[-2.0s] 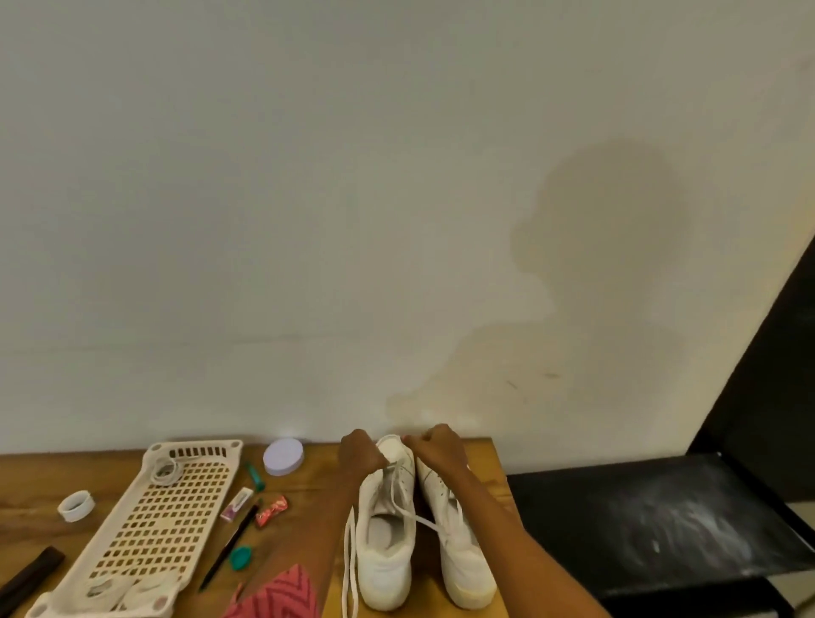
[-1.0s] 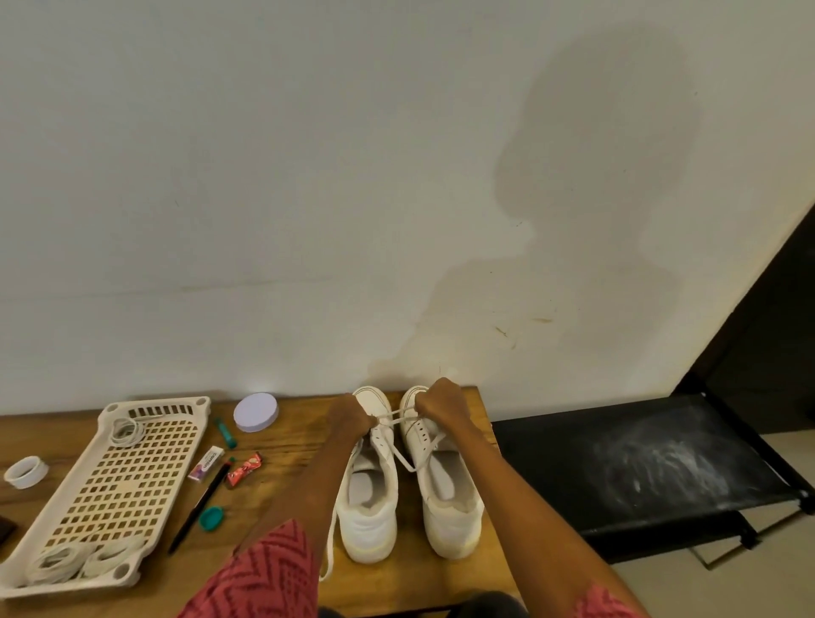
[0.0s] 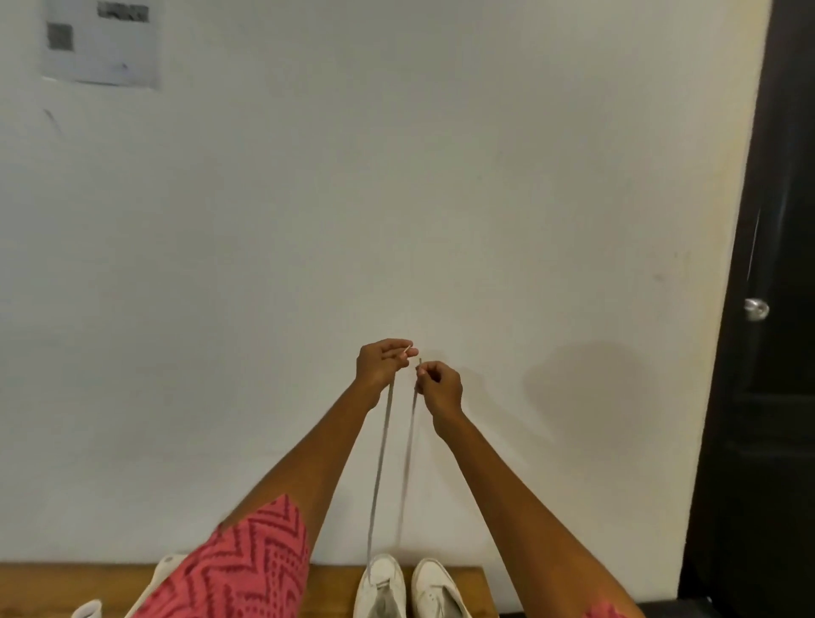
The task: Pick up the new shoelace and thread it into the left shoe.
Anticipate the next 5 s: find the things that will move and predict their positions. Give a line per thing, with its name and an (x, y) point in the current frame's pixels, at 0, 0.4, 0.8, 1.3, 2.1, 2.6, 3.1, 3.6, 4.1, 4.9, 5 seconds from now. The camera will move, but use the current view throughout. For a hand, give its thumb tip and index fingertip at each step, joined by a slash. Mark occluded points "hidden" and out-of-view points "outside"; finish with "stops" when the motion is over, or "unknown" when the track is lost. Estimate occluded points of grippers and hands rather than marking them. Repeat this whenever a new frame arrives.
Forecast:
white shoelace: (383, 459) (391, 493) (385, 578) (392, 588) (378, 574) (378, 466) (387, 450) (389, 446) (387, 446) (360, 594) (359, 591)
white left sneaker: (382, 596) (382, 596) (382, 596) (385, 615) (378, 606) stops
left hand: (404, 355)/(407, 345) (386, 384)/(398, 378) (385, 548)/(374, 543) (393, 586)/(377, 584) (374, 507)/(379, 510) (397, 356)/(402, 349) (397, 345)/(397, 339) (401, 343)/(402, 336) (398, 342)/(398, 336) (314, 555)/(320, 560) (298, 614)/(308, 613)
right hand: (423, 372)/(416, 374) (433, 385)/(425, 385) (400, 528)/(417, 542) (407, 569)/(409, 569) (408, 493)/(400, 497) (414, 358)/(410, 360) (408, 346)/(406, 346) (412, 343)/(409, 343) (409, 343)/(406, 343) (412, 413)/(408, 410) (396, 451)/(392, 450)

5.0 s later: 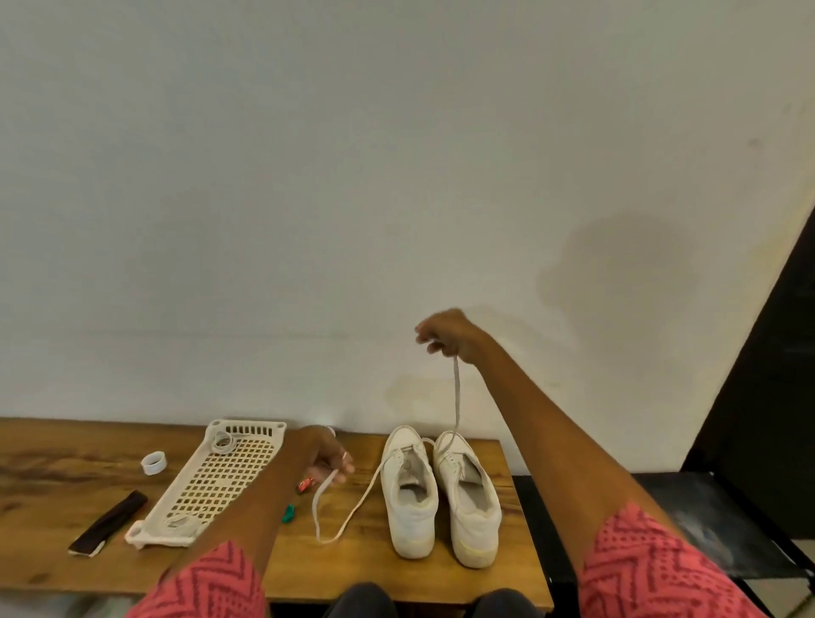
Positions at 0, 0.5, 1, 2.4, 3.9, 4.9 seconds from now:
white shoelace: (388, 456) (424, 462) (393, 455) (374, 457) (337, 498) (368, 461)
left hand: (333, 471)/(342, 471) (416, 455)/(404, 456) (389, 460)/(392, 456) (292, 431)/(286, 433) (395, 449)/(392, 447) (360, 423)/(352, 425)
right hand: (423, 335)/(419, 335) (412, 428)/(409, 428) (406, 453)/(401, 455) (398, 452)/(404, 459) stops

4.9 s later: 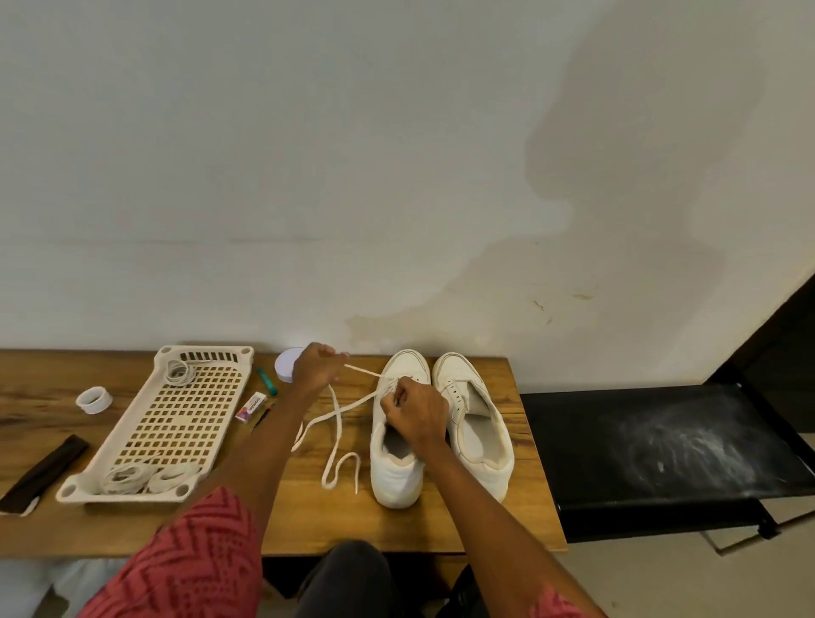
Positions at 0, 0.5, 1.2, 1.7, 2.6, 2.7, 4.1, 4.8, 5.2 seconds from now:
white shoelace: (353, 395) (339, 361) (336, 428) (329, 421) (353, 418) (352, 418) (339, 422) (332, 424) (422, 376)
left hand: (340, 351)/(330, 353) (247, 304)/(258, 286) (295, 374)/(301, 355) (300, 378)/(303, 359) (363, 375)/(365, 388) (359, 373)/(364, 384) (398, 383)/(401, 384) (409, 374)/(404, 381) (410, 381)/(403, 385)
right hand: (389, 387)/(397, 394) (369, 393)/(387, 369) (363, 380)/(361, 376) (351, 386)/(355, 386) (400, 379)/(401, 375) (392, 395)/(406, 388) (420, 382)/(416, 383) (431, 368)/(427, 370) (509, 271)/(508, 270)

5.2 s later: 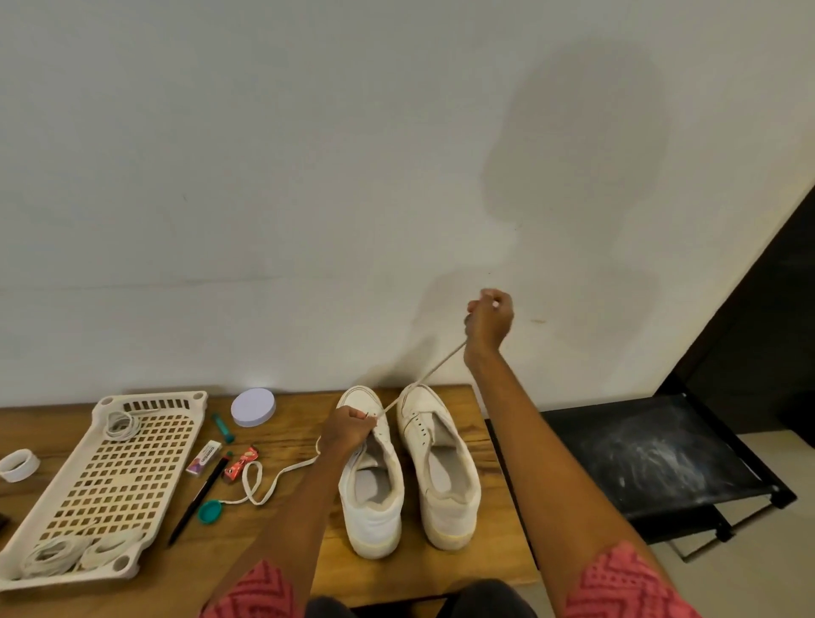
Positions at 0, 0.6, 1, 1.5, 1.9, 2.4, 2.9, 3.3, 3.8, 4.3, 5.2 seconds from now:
white shoelace: (386, 410) (385, 409) (387, 413) (377, 419) (382, 420) (358, 423) (347, 432) (349, 426) (317, 448) (345, 431) (329, 451)
left hand: (374, 416)/(368, 420) (375, 421)/(366, 416) (382, 415)/(361, 415) (379, 423)/(363, 415) (370, 441)/(366, 424) (355, 424)/(352, 428) (341, 435)/(348, 434) (345, 425)/(351, 429) (249, 430)/(253, 428) (339, 432)/(347, 432) (324, 432)/(319, 420)
right hand: (465, 300)/(464, 299) (440, 371)/(436, 374) (432, 379)/(432, 353) (410, 397)/(404, 396) (408, 375)/(410, 388) (369, 419)/(364, 419) (361, 430)/(353, 428) (357, 420)/(355, 413) (347, 429)/(355, 439) stops

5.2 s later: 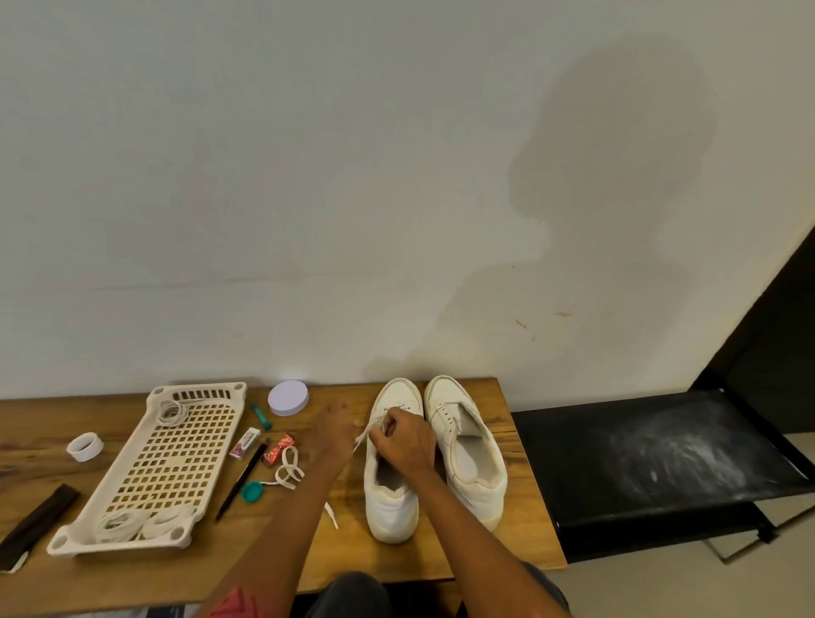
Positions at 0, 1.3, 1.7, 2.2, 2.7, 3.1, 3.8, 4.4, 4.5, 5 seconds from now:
white shoelace: (359, 440) (307, 474) (328, 402) (362, 393) (373, 388) (362, 438) (398, 415) (341, 465) stops
left hand: (354, 422)/(350, 411) (337, 445)/(360, 451) (344, 400)/(349, 389) (325, 308)/(340, 307) (328, 231)/(344, 229) (383, 352)/(388, 364) (392, 412)/(394, 408) (392, 411)/(392, 414) stops
right hand: (375, 421)/(382, 431) (348, 427)/(349, 430) (348, 396)/(353, 387) (384, 427)/(395, 435) (402, 414)/(408, 410) (408, 413)/(410, 417) stops

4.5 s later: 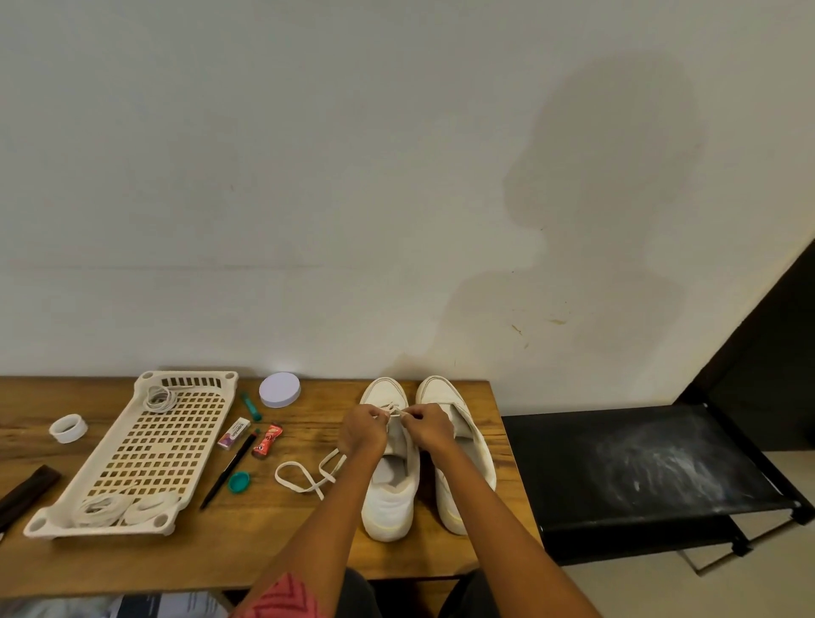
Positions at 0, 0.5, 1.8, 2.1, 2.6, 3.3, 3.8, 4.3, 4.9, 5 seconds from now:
white shoelace: (331, 460) (331, 461) (419, 406) (398, 414) (413, 408) (402, 412) (381, 408) (368, 426) stops
left hand: (383, 410)/(382, 412) (381, 411)/(379, 414) (396, 414)/(394, 415) (395, 412)/(394, 414) (388, 413)/(376, 401) (366, 416)/(361, 421) (359, 423)/(366, 426) stops
right hand: (404, 411)/(400, 410) (404, 411)/(399, 411) (531, 315)/(518, 312) (412, 414)/(410, 410) (479, 379)/(477, 379) (479, 392)/(480, 390) (392, 392)/(381, 394) (375, 423)/(369, 423) (366, 412)/(371, 411) (371, 411)/(374, 409)

